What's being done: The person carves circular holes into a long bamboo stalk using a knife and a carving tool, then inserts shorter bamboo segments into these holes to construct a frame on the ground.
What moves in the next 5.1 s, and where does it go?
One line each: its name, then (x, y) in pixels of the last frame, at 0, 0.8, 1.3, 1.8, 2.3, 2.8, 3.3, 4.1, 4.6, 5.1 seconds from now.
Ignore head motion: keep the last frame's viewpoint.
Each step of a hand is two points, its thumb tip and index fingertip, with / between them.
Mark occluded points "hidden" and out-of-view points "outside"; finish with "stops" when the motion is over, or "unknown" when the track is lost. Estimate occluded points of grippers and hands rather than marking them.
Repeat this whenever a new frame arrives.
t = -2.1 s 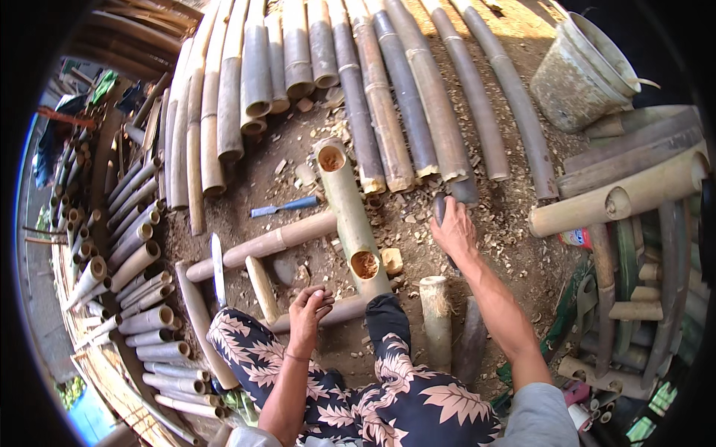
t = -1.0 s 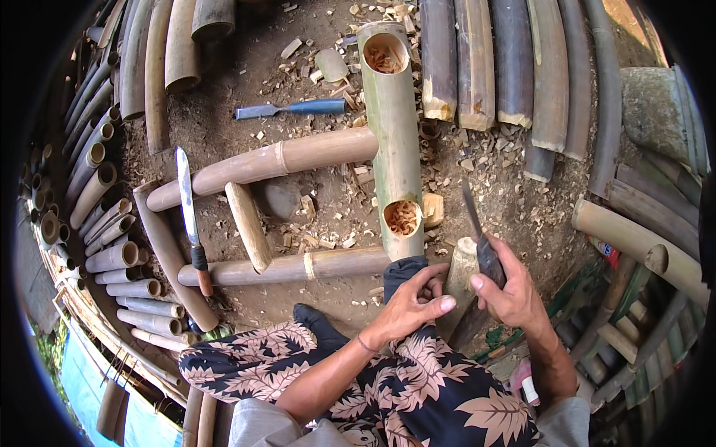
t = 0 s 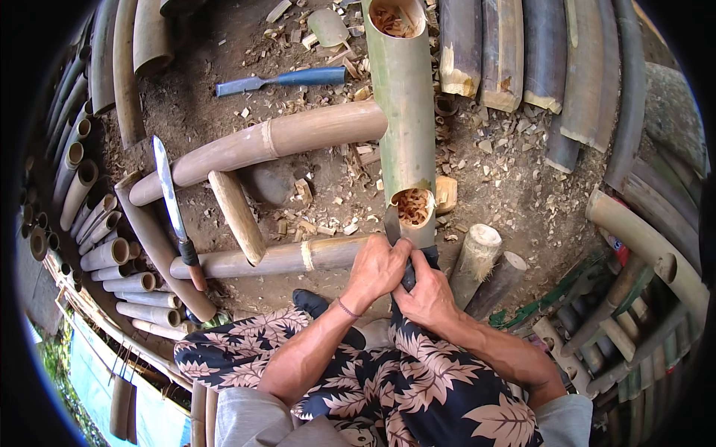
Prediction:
curved carving knife with dark handle: (406, 268) (435, 270) (421, 271) (448, 215) (453, 245) (369, 277) (372, 273) (342, 235) (399, 197) (408, 277)
left hand: (405, 239)/(390, 258) (429, 242)/(435, 264) (417, 239)/(406, 256) (417, 199)/(440, 201) (450, 321)/(440, 265) (345, 305)/(352, 270) (346, 300)/(347, 271) (341, 246)/(324, 232) (364, 187)/(359, 183) (410, 297)/(400, 287)
right hand: (392, 279)/(405, 254) (440, 286)/(443, 258) (414, 278)/(423, 256) (450, 232)/(452, 218) (441, 253)/(452, 255) (397, 252)/(381, 257) (397, 249)/(382, 253) (375, 215)/(357, 215) (422, 204)/(403, 193) (410, 238)/(406, 253)

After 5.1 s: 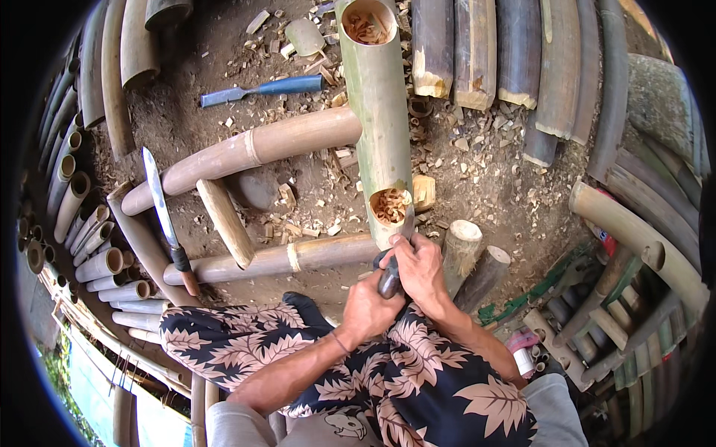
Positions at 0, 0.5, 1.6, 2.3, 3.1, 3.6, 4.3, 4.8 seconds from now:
curved carving knife with dark handle: (390, 275) (354, 266) (355, 151) (447, 254) (385, 262) (442, 163) (439, 265) (433, 261)
left hand: (394, 294)/(384, 285) (329, 284)/(332, 260) (375, 181)/(366, 179) (425, 243)/(443, 256) (388, 228)/(375, 246) (379, 191)/(404, 204) (393, 238)/(368, 211) (392, 220)/(377, 211)
right hand: (391, 237)/(387, 252) (376, 247)/(363, 249) (409, 195)/(395, 185) (449, 265)/(446, 236) (383, 266)/(393, 249) (415, 208)/(413, 199) (413, 226)/(413, 231) (405, 221)/(407, 227)

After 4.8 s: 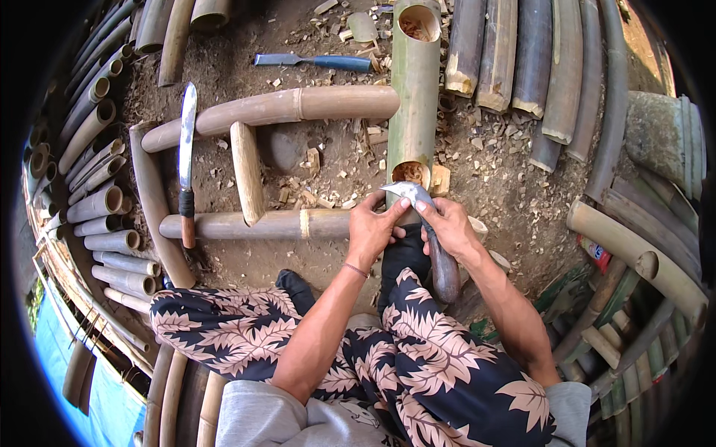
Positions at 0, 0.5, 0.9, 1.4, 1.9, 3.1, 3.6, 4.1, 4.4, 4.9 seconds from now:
curved carving knife with dark handle: (440, 248) (513, 210) (520, 197) stops
long brown bamboo pole: (566, 61) (566, 61) (617, 12) (655, 128) hidden hidden hidden hidden hidden hidden
left hand: (407, 200)/(391, 197) (389, 207)/(371, 193) (363, 194)/(357, 192) (528, 148)/(515, 150) (653, 256)/(639, 201) unknown
right hand: (419, 202)/(418, 213) (510, 194)/(506, 198) (540, 107)/(573, 115) (468, 338)/(480, 306) (437, 312)/(468, 289) unknown

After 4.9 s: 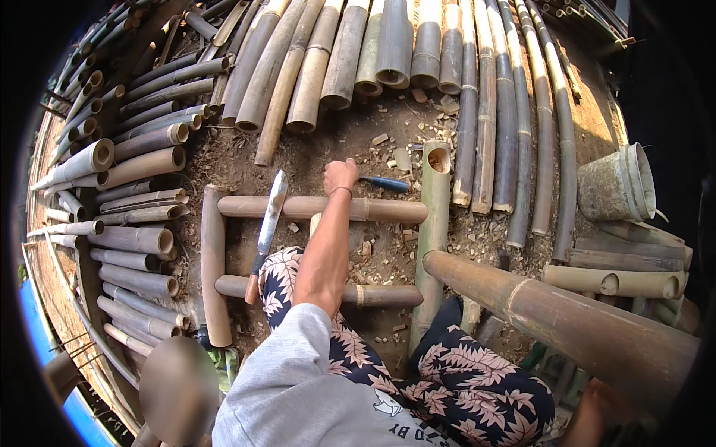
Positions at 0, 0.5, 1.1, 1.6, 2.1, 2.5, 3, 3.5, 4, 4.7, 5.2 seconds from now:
blue-handled chisel: (367, 179) (355, 179) (393, 234) (376, 270) (383, 295) (377, 246) (368, 250) stops
long brown bamboo pole: (604, 341) (589, 340) (592, 331) (591, 328) (600, 314) (586, 324) (519, 350) (620, 332) (515, 156) (541, 138) (537, 140)
left hand: (346, 158)/(336, 168) (340, 157)/(332, 160) (436, 244)/(424, 242) (418, 256)/(407, 258) (406, 255)/(405, 271) (400, 241)/(372, 221) (504, 344)/(526, 301) (515, 364)/(533, 299) (424, 371)/(401, 337) (476, 272)/(470, 240) (261, 271)/(245, 266)

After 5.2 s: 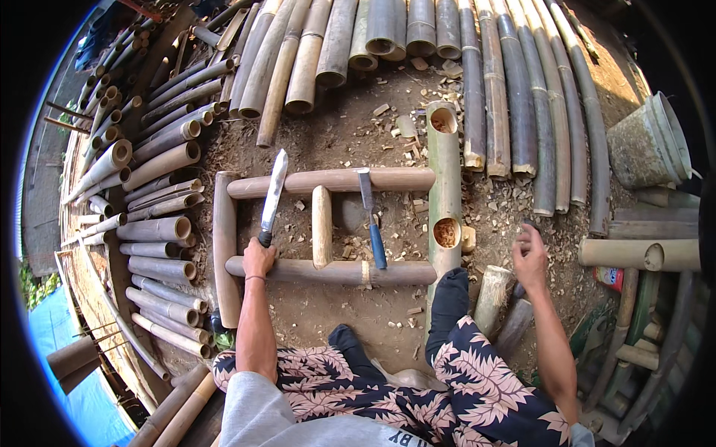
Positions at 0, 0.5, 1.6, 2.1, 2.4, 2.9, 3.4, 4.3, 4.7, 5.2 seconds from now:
curved carving knife with dark handle: (528, 237) (528, 237) (534, 254) (564, 323) stops
long machete with wooden handle: (270, 212) (513, 267) (548, 356) (548, 356) (548, 356) (548, 356) (544, 354) (539, 351) (539, 366) (539, 366)
blue-handled chisel: (373, 220) (373, 220) (373, 220) (373, 220) (380, 214) (524, 311) (499, 309) stops
bamboo frame with carved holes: (330, 226) (330, 226) (338, 221) (334, 219) (343, 218) (346, 217) (330, 230) (463, 206) (473, 214) (462, 213)
pale wooden mallet log: (491, 302) (491, 302) (491, 302) (491, 302) (491, 302) (491, 302) (491, 302) (491, 302) (487, 330) (475, 401)
left hand: (274, 247)/(260, 244) (449, 295)/(438, 266) (327, 250)/(312, 240) (336, 246)/(311, 239) (340, 247)/(316, 238) (334, 245)/(315, 234) (317, 261)/(303, 247) (453, 235)/(429, 225) (470, 241)/(451, 242) (462, 240)/(436, 225)
right hand: (515, 244)/(523, 225) (488, 265)/(484, 262) (526, 266)/(538, 264) (452, 269)/(473, 248) (374, 238)/(385, 234) (518, 315)/(535, 306) (529, 207)/(555, 184) (531, 354)/(548, 352) (464, 345)/(494, 333) (473, 416)/(486, 398)

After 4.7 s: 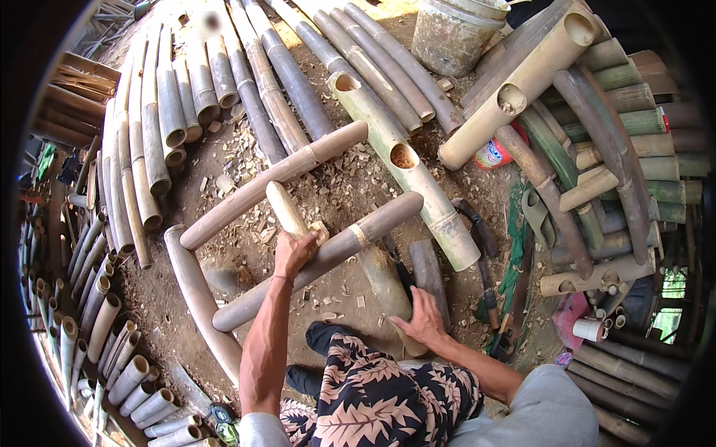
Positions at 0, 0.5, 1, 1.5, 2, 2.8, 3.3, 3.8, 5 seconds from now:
long machete with wooden handle: (487, 285) (487, 285) (487, 285) (487, 285) hidden hidden (504, 289) (506, 329) (315, 255)
blue-handled chisel: (401, 266) (401, 266) (400, 269) (414, 304) (407, 308) stops
bamboo frame with carved holes: (302, 212) (301, 217) (305, 229) (313, 246) (301, 250) (298, 242) (300, 245) (291, 239) (297, 249)
pale wooden mallet log: (389, 293) (445, 355) (434, 352) stops
left hand: (315, 234)/(306, 247) (315, 238)/(293, 243) (314, 249)/(301, 249) (347, 268)/(305, 259) (239, 319)/(225, 332) (211, 301)/(206, 302) (234, 323)/(221, 329) (213, 285)/(200, 282) (160, 262)/(168, 268)
right hand: (394, 317)/(415, 287) (470, 365)/(466, 342) (392, 287)/(395, 277) (425, 333)/(423, 326) (448, 208)/(455, 209) (479, 260)/(499, 255) (496, 303)/(511, 291) (491, 342)/(505, 341) (286, 304)/(296, 297)

